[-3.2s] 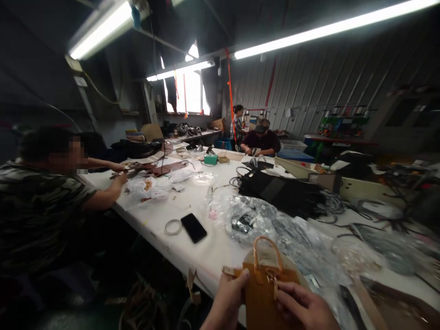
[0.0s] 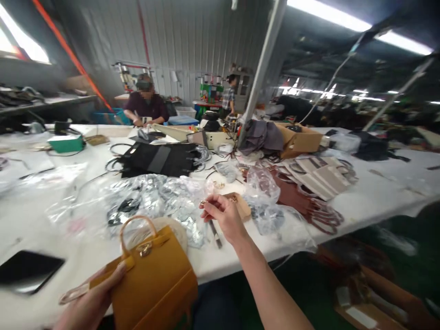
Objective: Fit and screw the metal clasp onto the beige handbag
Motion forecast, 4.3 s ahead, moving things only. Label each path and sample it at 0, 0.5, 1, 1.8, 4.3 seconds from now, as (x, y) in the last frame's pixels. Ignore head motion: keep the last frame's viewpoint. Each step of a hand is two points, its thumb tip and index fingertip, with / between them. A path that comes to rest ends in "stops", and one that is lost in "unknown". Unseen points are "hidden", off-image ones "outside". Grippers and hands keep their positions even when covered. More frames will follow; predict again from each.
tan and beige handbag panel with handle: (151, 280) (148, 298) (133, 305) (139, 304) (171, 292)
small gold clasp piece: (204, 203) (158, 248) (148, 271) (156, 238) hidden
left hand: (129, 267)/(131, 259) (121, 275)/(131, 267) (109, 281)/(124, 269) (111, 278)/(123, 267) unknown
right hand: (204, 203)/(203, 199) (161, 252)/(162, 240) (151, 272)/(142, 271) (154, 237)/(155, 231) (180, 247)/(179, 249)

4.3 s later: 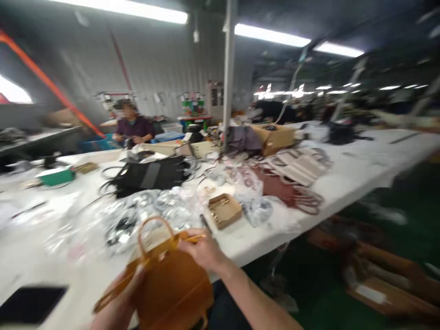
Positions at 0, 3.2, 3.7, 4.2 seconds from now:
tan and beige handbag panel with handle: (170, 286) hidden hidden (133, 301)

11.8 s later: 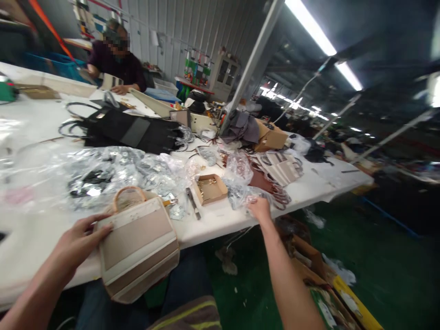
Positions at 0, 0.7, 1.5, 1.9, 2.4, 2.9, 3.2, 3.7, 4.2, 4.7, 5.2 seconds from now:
tan and beige handbag panel with handle: (139, 247) (139, 246) (136, 255) (137, 254) (138, 256) (136, 257) (135, 258) (137, 258) stops
small silver backing plate: hidden (174, 222) (141, 226) (139, 228) (136, 230) (130, 220) (128, 222) (133, 222) (132, 224) (133, 223) (133, 220)
left hand: (113, 224)/(109, 218) (108, 222)/(110, 215) (120, 222)/(123, 221) (125, 231)/(134, 225) (122, 235)/(134, 226) (120, 235)/(131, 227) (120, 235)/(130, 226) (122, 235)/(130, 227) (123, 234)/(134, 226) stops
right hand: (246, 205)/(246, 201) (181, 226)/(178, 219) (141, 233)/(142, 226) (140, 234)/(141, 227) (140, 230)/(137, 227) (138, 214)/(130, 219) (140, 219)/(133, 224) (143, 218)/(137, 223) stops

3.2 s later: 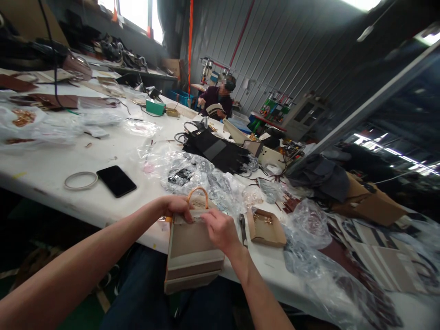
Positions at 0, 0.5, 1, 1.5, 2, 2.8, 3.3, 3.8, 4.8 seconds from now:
flat metal hand tool: (243, 229) (243, 229) (243, 229) (243, 229) (243, 229) (243, 229) (243, 229) (243, 229) (242, 217)
right hand: (207, 218)/(200, 220) (209, 219)/(203, 221) (208, 218)/(202, 220) (207, 218)/(203, 221) (207, 217)/(203, 220) (204, 215)/(197, 215) (203, 216)/(196, 218) (206, 221)/(196, 221) (240, 219)/(242, 220)

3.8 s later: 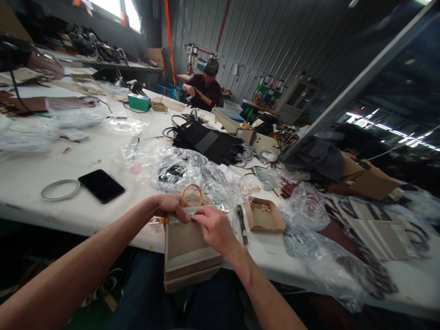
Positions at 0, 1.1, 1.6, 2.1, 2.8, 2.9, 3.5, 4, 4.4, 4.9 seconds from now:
flat metal hand tool: (242, 224) (239, 209) (245, 232) (202, 210) (200, 205) (205, 210) (201, 205) (197, 211) (195, 215) (196, 207)
right hand: (200, 219)/(190, 219) (236, 211)/(239, 212) (258, 204)/(254, 223) (214, 189)/(213, 213) (205, 186)/(208, 208) (217, 184)/(219, 208) (201, 168)/(209, 188) (207, 186)/(208, 209) (211, 184)/(212, 209) (198, 169)/(206, 191)

